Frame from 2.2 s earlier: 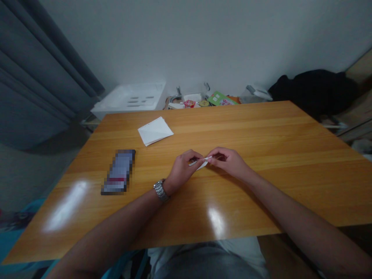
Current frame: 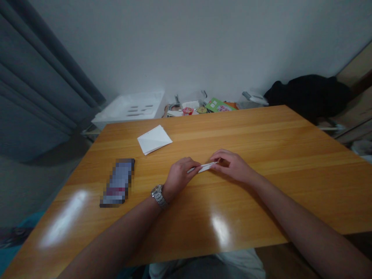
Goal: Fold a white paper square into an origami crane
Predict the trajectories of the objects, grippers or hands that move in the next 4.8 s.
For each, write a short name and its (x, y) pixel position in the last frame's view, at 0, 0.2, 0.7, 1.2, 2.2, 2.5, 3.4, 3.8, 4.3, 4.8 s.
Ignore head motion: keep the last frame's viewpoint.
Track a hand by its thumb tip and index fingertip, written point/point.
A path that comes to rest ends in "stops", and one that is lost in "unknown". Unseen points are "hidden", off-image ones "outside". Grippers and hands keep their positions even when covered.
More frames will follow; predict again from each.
left hand: (201, 168)/(201, 169) (205, 171)/(203, 172) (199, 164)/(199, 165) (202, 168)/(201, 168) (204, 172)/(206, 169) (205, 175)/(208, 169) (202, 171)/(203, 169) (205, 175)/(205, 168) (206, 180)/(206, 166) (204, 180)/(207, 167)
right hand: (212, 166)/(210, 163) (208, 170)/(207, 170) (214, 160)/(213, 162) (211, 165)/(209, 168) (211, 164)/(208, 166) (209, 165)/(207, 165) (208, 167)/(208, 168) (210, 171)/(204, 167) (211, 173)/(203, 161) (213, 161)/(208, 151)

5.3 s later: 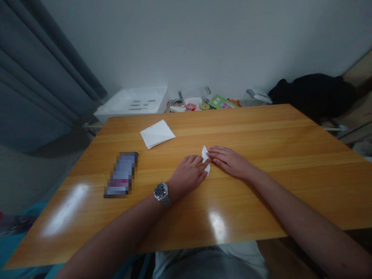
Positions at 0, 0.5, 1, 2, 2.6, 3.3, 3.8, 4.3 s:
left hand: (208, 173)/(211, 161) (202, 165)/(205, 160) (203, 167)/(206, 159) (204, 165)/(205, 163) (203, 165)/(204, 163) (203, 161)/(203, 161) (202, 161)/(200, 158) (202, 160)/(203, 154)
right hand: (214, 161)/(206, 155) (214, 161)/(205, 156) (211, 163)/(205, 162) (209, 165)/(205, 163) (209, 165)/(205, 164) (207, 162)/(206, 162) (207, 160)/(208, 158) (207, 161)/(205, 159)

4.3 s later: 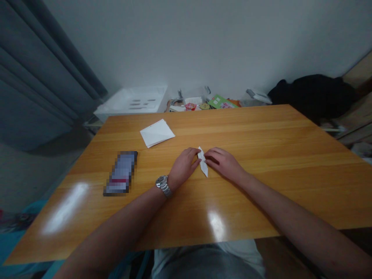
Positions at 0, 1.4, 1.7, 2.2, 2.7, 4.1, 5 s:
left hand: (200, 159)/(202, 154) (201, 163)/(205, 155) (205, 167)/(206, 160) (205, 172)/(206, 160) (208, 175)/(206, 160) (209, 172)/(206, 160) (204, 166)/(203, 161)
right hand: (206, 161)/(204, 159) (210, 167)/(203, 158) (210, 165)/(204, 158) (211, 165)/(204, 156) (211, 165)/(204, 154) (208, 165)/(201, 152) (209, 162)/(203, 158)

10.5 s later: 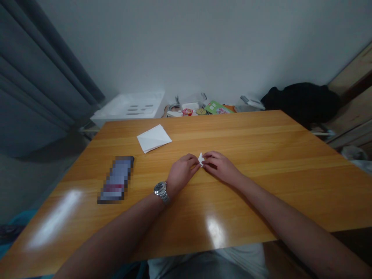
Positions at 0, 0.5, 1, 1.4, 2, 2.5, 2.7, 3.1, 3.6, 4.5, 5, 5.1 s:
left hand: (201, 165)/(200, 166) (202, 170)/(199, 167) (200, 169)/(200, 167) (201, 170)/(200, 166) (203, 177)/(204, 165) (202, 178)/(202, 166) (202, 177)/(203, 166) (201, 175)/(204, 167) (201, 171)/(200, 168) (199, 167)/(198, 168) stops
right hand: (205, 166)/(202, 165) (206, 171)/(203, 170) (206, 167)/(202, 167) (207, 167)/(203, 166) (203, 175)/(200, 160) (208, 171)/(204, 156) (207, 170)/(205, 155) (209, 166)/(205, 154) (206, 170)/(201, 168) (204, 167)/(202, 168) (204, 165)/(202, 165) (205, 165)/(202, 164)

